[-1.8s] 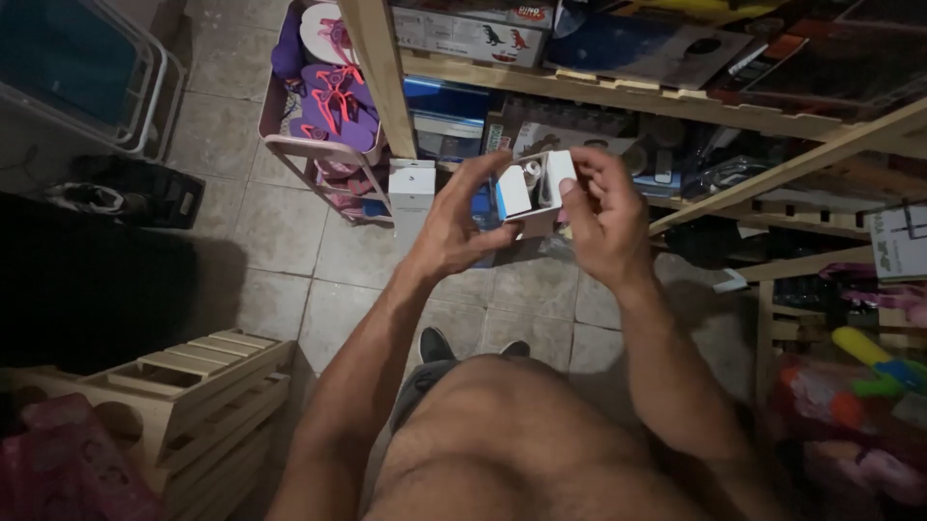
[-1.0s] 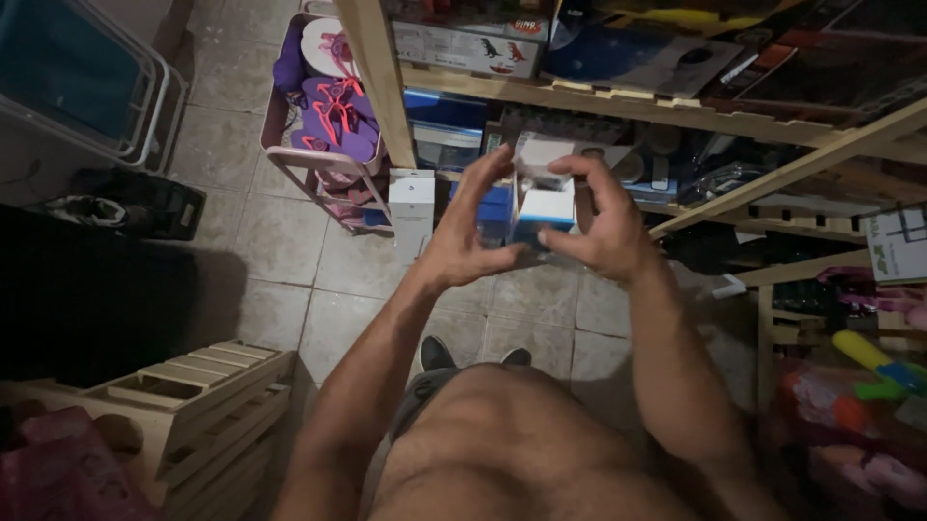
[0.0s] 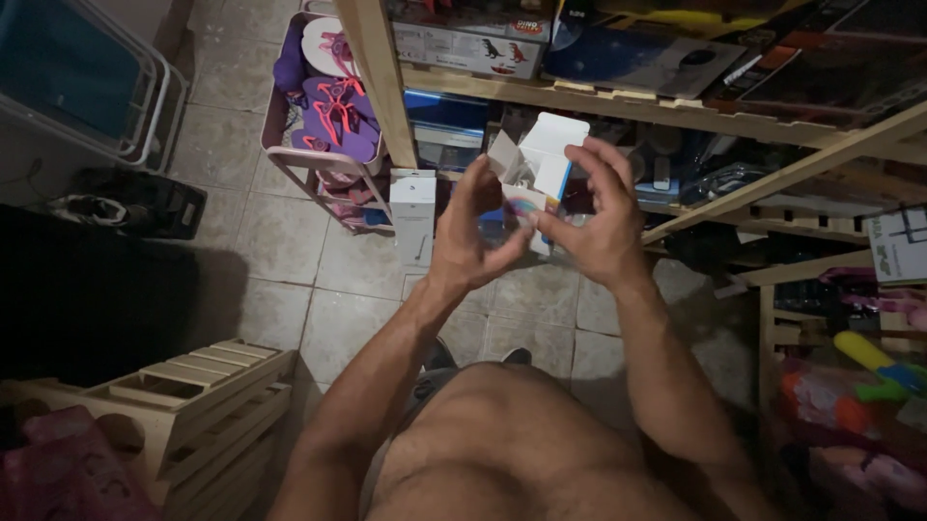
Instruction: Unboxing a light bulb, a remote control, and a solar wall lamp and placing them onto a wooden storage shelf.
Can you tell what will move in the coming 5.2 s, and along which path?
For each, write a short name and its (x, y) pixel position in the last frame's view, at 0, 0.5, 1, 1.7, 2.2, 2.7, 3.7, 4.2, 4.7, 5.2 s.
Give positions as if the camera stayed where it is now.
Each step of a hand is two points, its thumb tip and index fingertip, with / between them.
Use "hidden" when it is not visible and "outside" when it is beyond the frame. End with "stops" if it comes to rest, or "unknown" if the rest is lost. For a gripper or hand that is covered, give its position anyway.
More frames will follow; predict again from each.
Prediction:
small white cardboard bulb box with colorful print: (535, 190) (530, 184) (533, 185) (531, 176) (535, 171) (535, 179) (530, 203) stops
white remote control with colored buttons in plastic wrap: hidden hidden hidden hidden hidden hidden hidden (533, 189) (548, 164) (576, 142)
white LED light bulb: hidden (515, 187) (518, 190) (526, 188) (531, 183) (528, 186) hidden hidden (537, 219) (541, 219)
left hand: (541, 226)/(488, 152) (482, 162)/(489, 151) (524, 217)/(498, 163) (527, 213)/(494, 142) (533, 211)/(496, 141) (530, 213)/(498, 140) (531, 244)/(510, 168) (524, 238)/(509, 174) (525, 236)/(501, 172) (525, 236)/(501, 173)
right hand: (531, 218)/(569, 151) (528, 222)/(562, 151) (530, 225)/(563, 150) (557, 197)/(583, 140) (581, 177)/(578, 161) (594, 167)/(595, 156) (529, 182)/(526, 181) (545, 165)/(545, 160) (593, 153)/(581, 146) (588, 161)/(634, 145)

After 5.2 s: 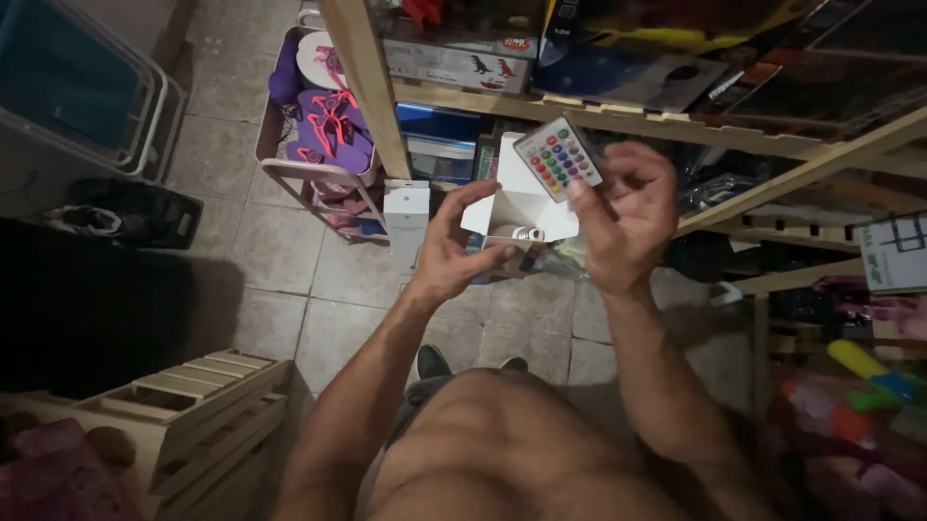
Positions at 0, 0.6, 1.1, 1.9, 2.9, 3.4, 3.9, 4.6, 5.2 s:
small white cardboard bulb box with colorful print: (520, 221) (521, 222) (523, 222) (520, 226) (526, 231) (541, 251) (547, 265) (531, 246) (522, 230)
white remote control with colored buttons in plastic wrap: (558, 159) (574, 145) (582, 151) (560, 173) (557, 164) (555, 179) (563, 197) (521, 163) (509, 148)
white LED light bulb: (527, 233) (526, 232) (528, 232) (526, 236) (533, 241) (546, 261) (550, 280) (538, 254) hidden
left hand: (511, 249)/(487, 187) (515, 248)/(489, 187) (516, 247)/(491, 185) (514, 251)/(490, 190) (519, 258)/(497, 194) (531, 277)/(521, 207) (533, 290)/(534, 221) (518, 267)/(508, 195) (527, 267)/(501, 181)
right hand: (569, 177)/(615, 162) (575, 171)/(601, 146) (588, 166)/(609, 156) (587, 184)/(581, 194) (583, 173)/(612, 142) (577, 174)/(579, 147) (578, 167)/(554, 168) (570, 164)/(579, 159) (539, 249)/(521, 239)

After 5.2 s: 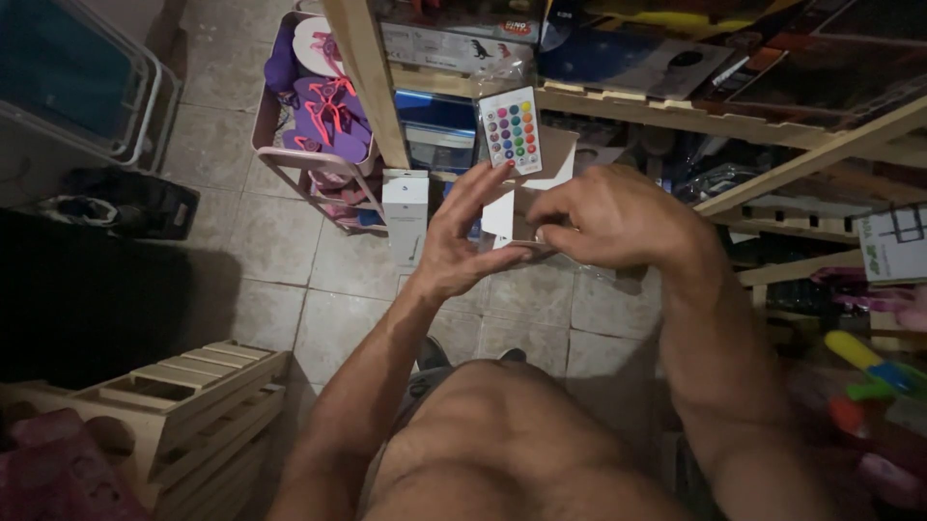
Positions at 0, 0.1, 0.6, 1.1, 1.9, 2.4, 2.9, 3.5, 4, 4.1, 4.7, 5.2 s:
small white cardboard bulb box with colorful print: (524, 217) (519, 215) (515, 209) (515, 215) (517, 214) (506, 188) (514, 187) (518, 194) stops
white remote control with colored buttons in plastic wrap: (511, 133) (506, 133) (492, 125) (494, 133) (478, 122) (461, 100) (468, 102) (473, 110) (475, 112) stops
white LED light bulb: hidden hidden hidden (523, 225) (522, 191) (550, 126) (583, 114) (613, 105) (586, 121) stops
left hand: (529, 254)/(503, 166) (527, 252)/(499, 166) (522, 245)/(487, 161) (523, 255)/(487, 168) (510, 239)/(477, 156) (507, 214)/(460, 132) (510, 218)/(466, 133) (511, 225)/(469, 140) stops
right hand: (541, 236)/(523, 226) (541, 234)/(514, 222) (532, 219)/(520, 220) (529, 234)/(525, 223) (557, 168)/(529, 149) (600, 154)/(609, 131) (613, 159)/(626, 134) (638, 154)/(616, 141) (623, 163)/(628, 138) (621, 162)/(630, 132) (589, 167)/(633, 136) (595, 165)/(630, 132)

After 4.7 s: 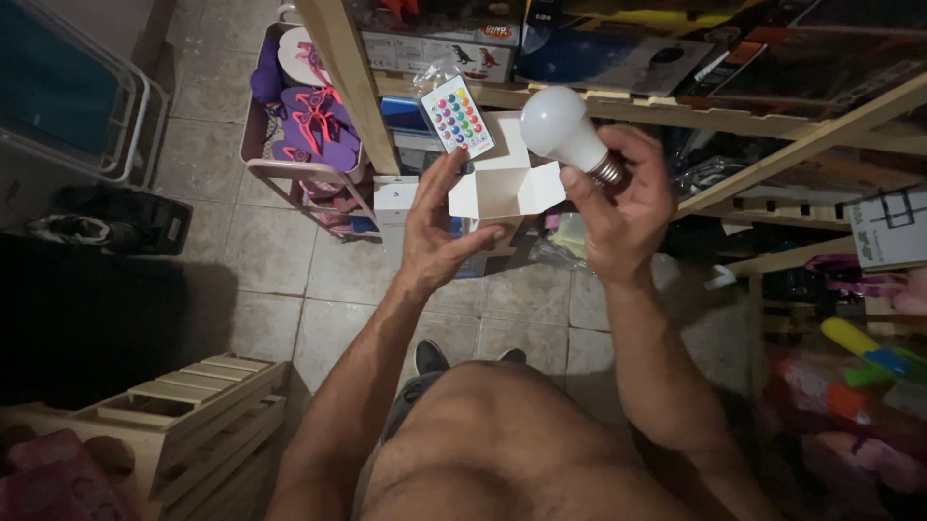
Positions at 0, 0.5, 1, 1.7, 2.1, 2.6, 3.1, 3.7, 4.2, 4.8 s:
small white cardboard bulb box with colorful print: (505, 200) (507, 198) (507, 196) (508, 206) (499, 208) (498, 204) (516, 216) (518, 222) (509, 205) (504, 200)
white remote control with colored buttons in plastic wrap: (456, 120) (460, 119) (460, 116) (461, 115) (455, 117) (455, 116) (470, 125) (475, 130) (510, 143) (511, 158)
white LED light bulb: (566, 132) (563, 130) (562, 131) (516, 188) (509, 194) (508, 210) (518, 224) (518, 230) (511, 210) (510, 201)
left hand: (501, 232)/(455, 149) (503, 232)/(457, 149) (502, 230)/(457, 147) (504, 235)/(458, 150) (503, 237)/(456, 150) (501, 241)/(452, 152) (506, 251)/(469, 163) (505, 256)/(470, 166) (500, 241)/(457, 154) (497, 231)/(457, 149)
right hand: (569, 170)/(612, 137) (575, 167)/(608, 133) (589, 159)/(604, 131) (534, 197)/(543, 155) (510, 198)/(506, 168) (513, 203)/(515, 200) (501, 115)/(506, 73) (488, 100)/(478, 51) (532, 113)/(519, 78) (538, 139)/(528, 119)

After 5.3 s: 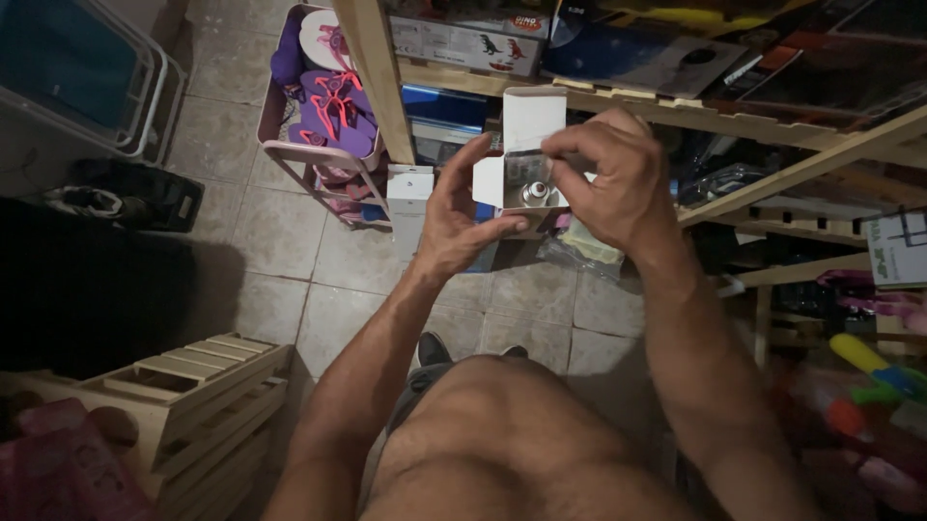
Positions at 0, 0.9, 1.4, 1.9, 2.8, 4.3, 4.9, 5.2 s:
small white cardboard bulb box with colorful print: (529, 188) (531, 198) (528, 204) (523, 202) (532, 168) (538, 176) (525, 194) (527, 195)
white LED light bulb: (535, 192) (535, 204) (544, 219) (544, 202) (544, 169) hidden hidden hidden
left hand: (524, 225)/(482, 134) (521, 233)/(486, 145) (524, 241)/(496, 149) (520, 239)/(488, 151) (519, 196)/(452, 111) (520, 196)/(515, 138) (490, 165)/(514, 157) (493, 168)/(510, 152)
right hand: (561, 161)/(551, 152) (568, 173)/(549, 166) (545, 188)/(531, 191) (543, 191)/(526, 201) (537, 203)/(576, 146) (543, 205)/(567, 150) (532, 211)/(554, 155) (534, 216)/(557, 160)

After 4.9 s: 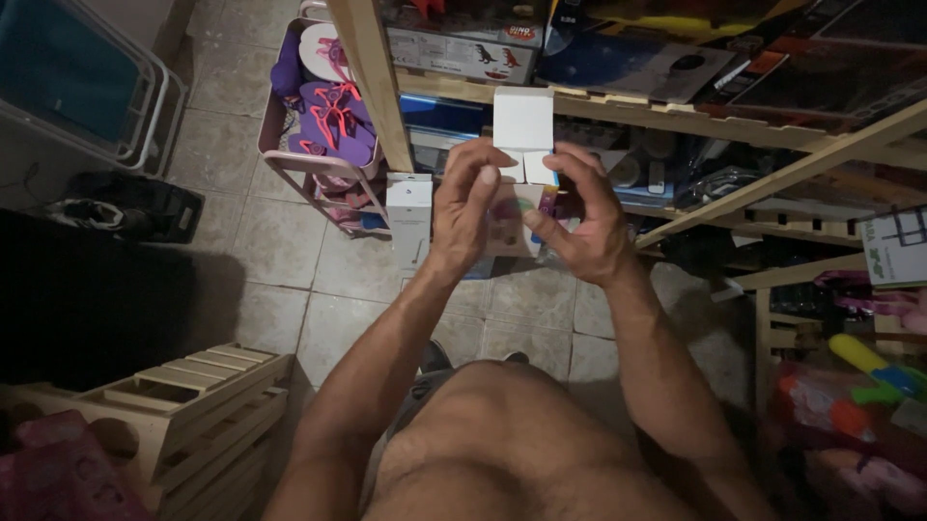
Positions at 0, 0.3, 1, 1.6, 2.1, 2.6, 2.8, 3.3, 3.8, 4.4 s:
small white cardboard bulb box with colorful print: (521, 197) (523, 198) (524, 204) (526, 205) (529, 203) (533, 199) (534, 196) (537, 202) stops
left hand: (487, 170)/(510, 161) (489, 172)/(506, 157) (491, 170)/(499, 157) (494, 168)/(500, 134) (501, 167)/(510, 135) (506, 164)/(512, 135) (507, 157)/(515, 124) (510, 165)/(527, 149) (513, 163)/(528, 152) (510, 162)/(529, 163)
right hand: (529, 213)/(549, 159) (530, 219)/(552, 164) (524, 221)/(550, 164) (530, 217)/(567, 139) (558, 183)/(559, 148) (564, 169)/(558, 144) (565, 163)/(559, 141) (571, 166)/(562, 147) (573, 160)/(561, 153) (571, 167)/(560, 158)

